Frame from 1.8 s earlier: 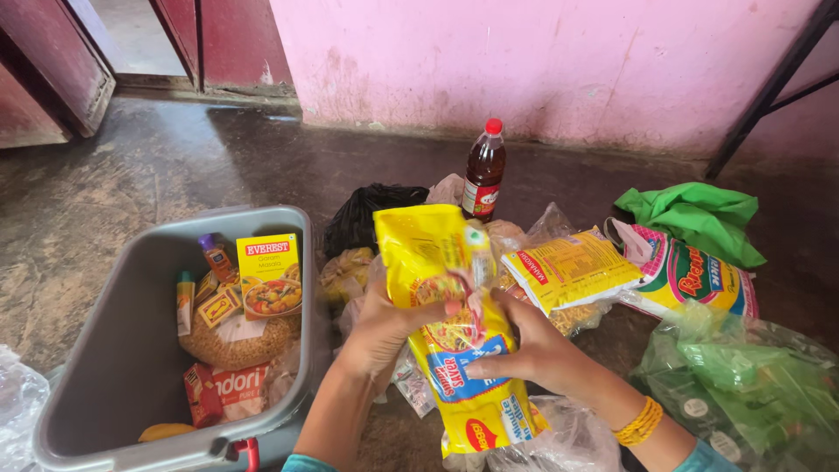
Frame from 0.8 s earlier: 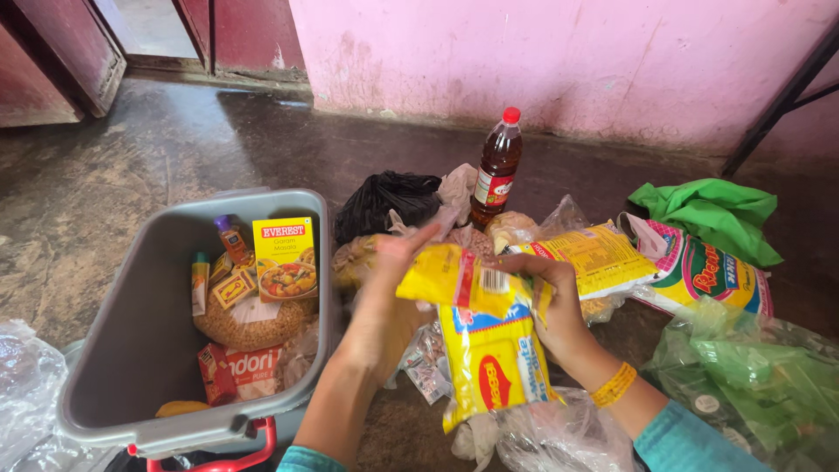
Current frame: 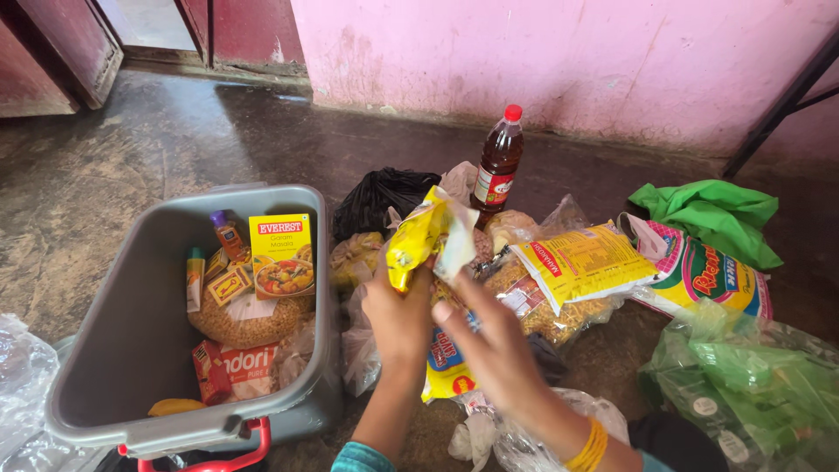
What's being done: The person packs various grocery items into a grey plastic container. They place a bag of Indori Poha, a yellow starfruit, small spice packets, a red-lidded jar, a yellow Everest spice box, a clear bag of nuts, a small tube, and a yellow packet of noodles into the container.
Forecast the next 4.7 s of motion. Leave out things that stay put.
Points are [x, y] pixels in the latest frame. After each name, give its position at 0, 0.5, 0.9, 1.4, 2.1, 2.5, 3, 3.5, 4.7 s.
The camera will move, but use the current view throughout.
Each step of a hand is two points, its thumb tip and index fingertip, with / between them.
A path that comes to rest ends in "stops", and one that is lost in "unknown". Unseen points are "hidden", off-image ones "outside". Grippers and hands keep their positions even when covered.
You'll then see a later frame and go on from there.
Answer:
yellow Maggi noodle packet: [439, 288] [414, 312] [430, 302] [454, 277] [447, 326] [483, 341] [467, 304] [471, 340] [458, 312]
left hand: [427, 261]/[413, 245] [396, 260]/[418, 268] [421, 244]/[437, 256] [473, 286]/[431, 277] [466, 278]/[464, 289] [476, 264]/[494, 273] [477, 308]/[451, 288] [429, 293]/[435, 283] [461, 294]/[429, 248]
right hand: [441, 305]/[438, 278] [493, 283]/[456, 274] [456, 341]/[447, 293] [480, 304]/[479, 299] [481, 354]/[446, 293] [489, 336]/[458, 295] [475, 269]/[467, 265] [495, 283]/[480, 279] [471, 298]/[465, 265]

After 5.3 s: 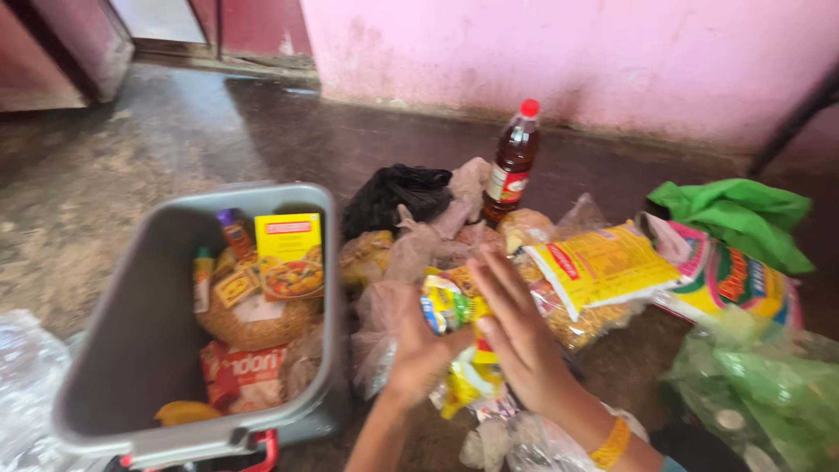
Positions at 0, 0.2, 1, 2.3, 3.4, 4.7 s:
yellow Maggi noodle packet: [459, 334] [466, 330] [310, 257] [569, 251] [558, 251] [506, 338]
left hand: [483, 327]/[452, 281] [473, 314]/[457, 278] [319, 239]/[276, 201] [421, 261]/[410, 238] [466, 275]/[467, 266] [454, 231]/[450, 198]
right hand: [481, 318]/[471, 261] [486, 295]/[471, 240] [576, 221]/[547, 179] [601, 235]/[595, 234] [583, 232]/[577, 230] [505, 342]/[490, 288]

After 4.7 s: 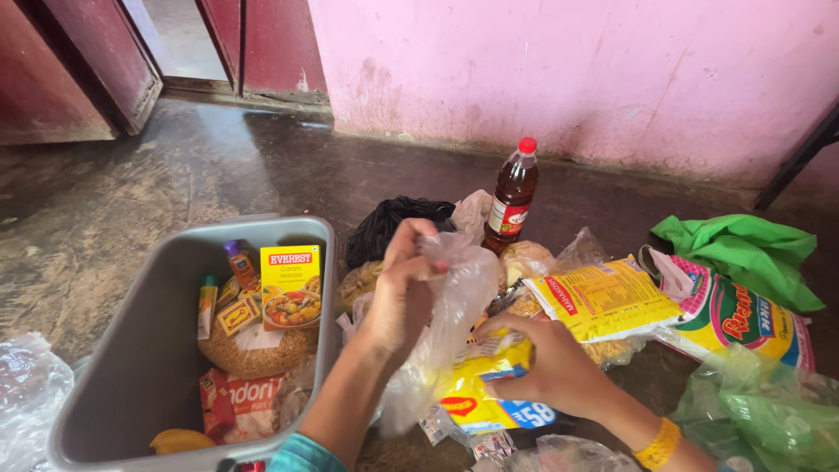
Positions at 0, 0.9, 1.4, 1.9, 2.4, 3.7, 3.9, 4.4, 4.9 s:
yellow Maggi noodle packet: [492, 387] [534, 332] [528, 340] [585, 355] [532, 342] [524, 339] [511, 326] [502, 322] [488, 365]
thin clear plastic bag: [443, 315] [424, 325] [446, 359] [465, 339] [472, 354] [480, 308] [497, 342] [497, 325] [486, 365]
left hand: [436, 274]/[433, 240] [359, 303]/[387, 266] [404, 306]/[415, 284] [414, 311]/[421, 298] [446, 307]/[441, 297] [445, 350]/[453, 338] [532, 425]/[511, 405] [507, 364]/[504, 378] [455, 396]/[457, 394]
right hand: [490, 391]/[476, 332] [545, 364]/[519, 309] [542, 399]/[509, 345] [596, 354]/[607, 271] [540, 367]/[571, 312] [537, 332]/[570, 314] [524, 324]/[559, 308] [505, 332]/[506, 307] [478, 397]/[478, 365]

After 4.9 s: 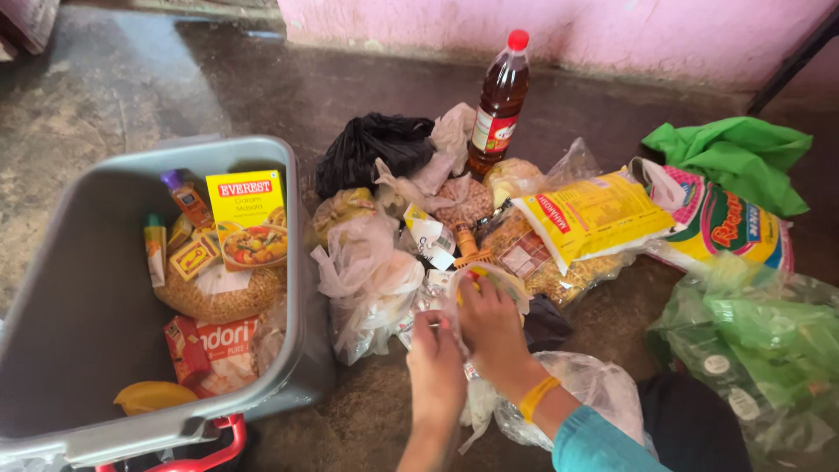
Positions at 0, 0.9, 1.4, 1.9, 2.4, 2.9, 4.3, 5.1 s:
yellow Maggi noodle packet: [480, 291] [439, 308] [430, 305] [434, 306] [451, 327] [434, 354] [443, 342] [442, 343]
thin clear plastic bag: [477, 291] [445, 304] [436, 299] [443, 300] [455, 312] [431, 331] [450, 325] [447, 326]
left hand: [446, 325]/[448, 323] [480, 337]/[469, 310] [465, 325]/[461, 310] [462, 320]/[455, 287] [470, 294]/[454, 255] [397, 263]/[412, 286] [443, 273]/[449, 299] [449, 288]/[446, 283]
right hand: [469, 324]/[469, 291] [477, 303]/[483, 290] [454, 310]/[448, 299] [445, 331]/[435, 306] [468, 265]/[453, 266] [463, 332]/[450, 295] [458, 276]/[451, 281] [455, 298]/[453, 294]

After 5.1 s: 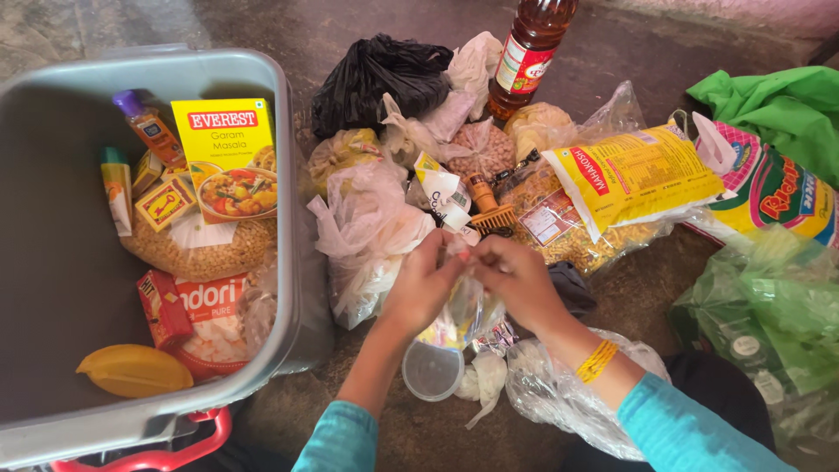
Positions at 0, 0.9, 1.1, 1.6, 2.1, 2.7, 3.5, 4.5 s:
yellow Maggi noodle packet: [452, 317] [447, 306] [446, 293] [431, 287] [445, 321] [458, 403] [165, 367] [250, 343]
thin clear plastic bag: [459, 299] [447, 292] [446, 281] [439, 277] [457, 311] [468, 376] [170, 335] [249, 308]
left hand: [464, 257]/[460, 250] [428, 259]/[397, 222] [478, 294]/[422, 232] [449, 286]/[442, 246] [497, 291]/[481, 263] [481, 264]/[493, 292] [231, 134]/[256, 138] [127, 228]/[118, 189]
right hand: [469, 268]/[467, 263] [455, 282]/[457, 271] [473, 269]/[477, 263] [465, 283]/[460, 258] [484, 270]/[487, 264] [503, 269]/[485, 254] [292, 287]/[242, 299] [238, 80]/[265, 122]

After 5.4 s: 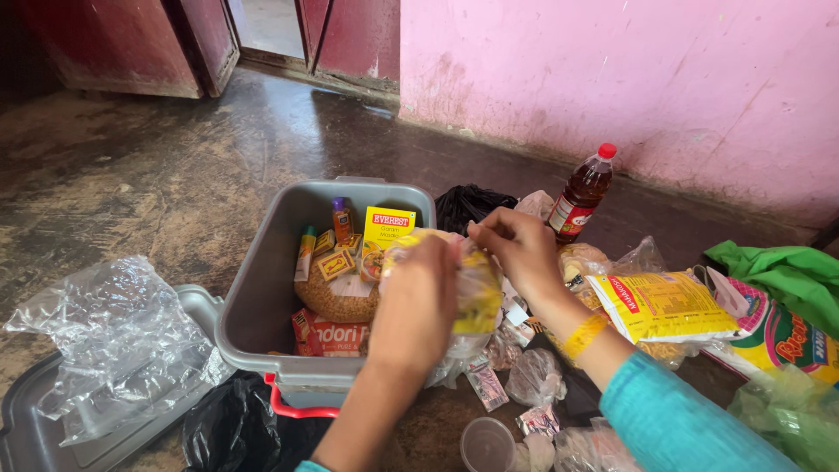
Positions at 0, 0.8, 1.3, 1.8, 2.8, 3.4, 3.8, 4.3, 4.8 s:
yellow Maggi noodle packet: [452, 288] [438, 301] [429, 290] [441, 321] [345, 291] [319, 257] [337, 310] [356, 340] [344, 326]
thin clear plastic bag: [455, 281] [438, 291] [429, 278] [444, 311] [344, 283] [322, 252] [336, 306] [356, 338] [344, 322]
left hand: [454, 257]/[445, 266] [421, 245]/[410, 248] [428, 257]/[424, 250] [427, 240]/[437, 218] [320, 238]/[318, 251] [314, 199]/[316, 216] [337, 233]/[328, 246] [337, 303]/[313, 275] [348, 357]/[308, 300]
right hand: [473, 228]/[479, 241] [434, 244]/[420, 236] [441, 251]/[435, 236] [466, 224]/[451, 219] [401, 247]/[403, 226] [348, 291]/[318, 210] [370, 307]/[341, 282] [358, 308]/[335, 308] [357, 283]/[340, 274]

